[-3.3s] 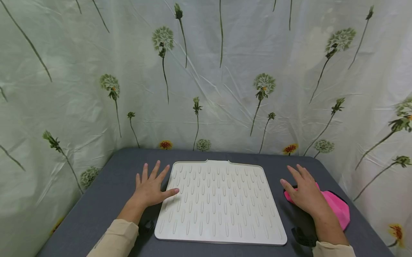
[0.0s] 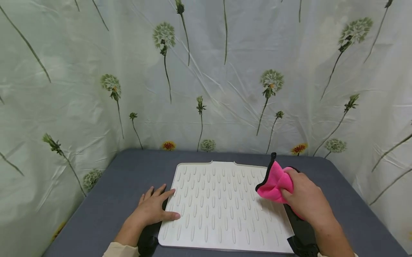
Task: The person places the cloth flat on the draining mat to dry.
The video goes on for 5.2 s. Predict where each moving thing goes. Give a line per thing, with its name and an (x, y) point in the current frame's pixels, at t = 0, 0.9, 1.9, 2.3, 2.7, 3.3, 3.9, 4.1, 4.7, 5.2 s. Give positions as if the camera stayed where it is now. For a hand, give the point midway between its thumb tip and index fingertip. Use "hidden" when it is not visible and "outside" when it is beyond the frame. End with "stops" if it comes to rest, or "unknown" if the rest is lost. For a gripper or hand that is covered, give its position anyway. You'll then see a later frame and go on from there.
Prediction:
pink cloth with black trim: (277, 183) (234, 190) (223, 195) (225, 202) (227, 202) stops
right hand: (282, 183) (236, 190) (224, 194) (222, 201) (226, 196) (247, 184) (253, 201) (252, 203) stops

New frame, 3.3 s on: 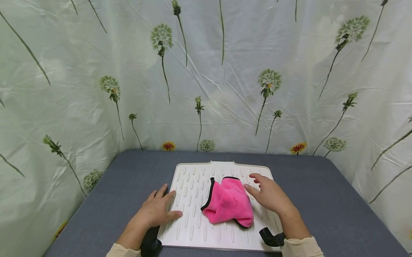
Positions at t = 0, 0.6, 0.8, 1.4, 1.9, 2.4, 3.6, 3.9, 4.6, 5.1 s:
left hand: (176, 204) (203, 210) (209, 205) (215, 194) (212, 192) (204, 188) (190, 185) (189, 186) (187, 186) (188, 213)
right hand: (246, 184) (251, 201) (250, 203) (251, 204) (252, 205) (256, 202) (272, 200) (270, 202) (247, 177) (247, 182)

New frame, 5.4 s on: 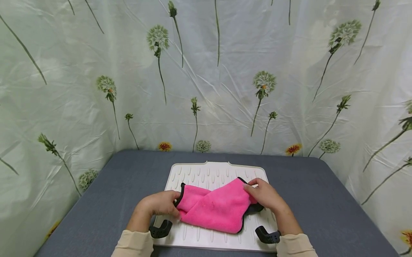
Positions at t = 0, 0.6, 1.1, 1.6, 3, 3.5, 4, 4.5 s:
left hand: (179, 215) (178, 208) (178, 201) (176, 195) (172, 205) (181, 191) (191, 181) (188, 181)
right hand: (245, 188) (247, 193) (251, 195) (259, 202) (265, 216) (254, 195) (243, 189) (246, 184)

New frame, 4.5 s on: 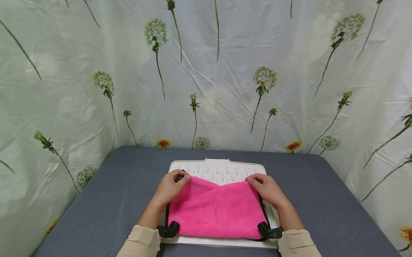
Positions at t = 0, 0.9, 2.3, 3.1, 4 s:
left hand: (188, 178) (180, 176) (177, 182) (175, 172) (178, 173)
right hand: (246, 182) (253, 180) (250, 178) (253, 176) (249, 178)

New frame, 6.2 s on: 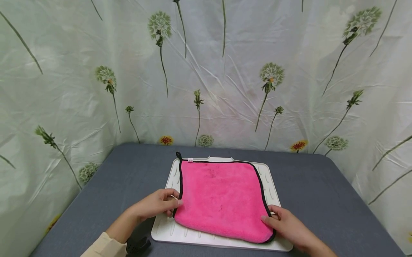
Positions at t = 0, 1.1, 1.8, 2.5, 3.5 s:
left hand: (179, 205) (175, 215) (179, 198) (184, 168) (203, 169)
right hand: (259, 220) (264, 236) (262, 215) (254, 180) (236, 177)

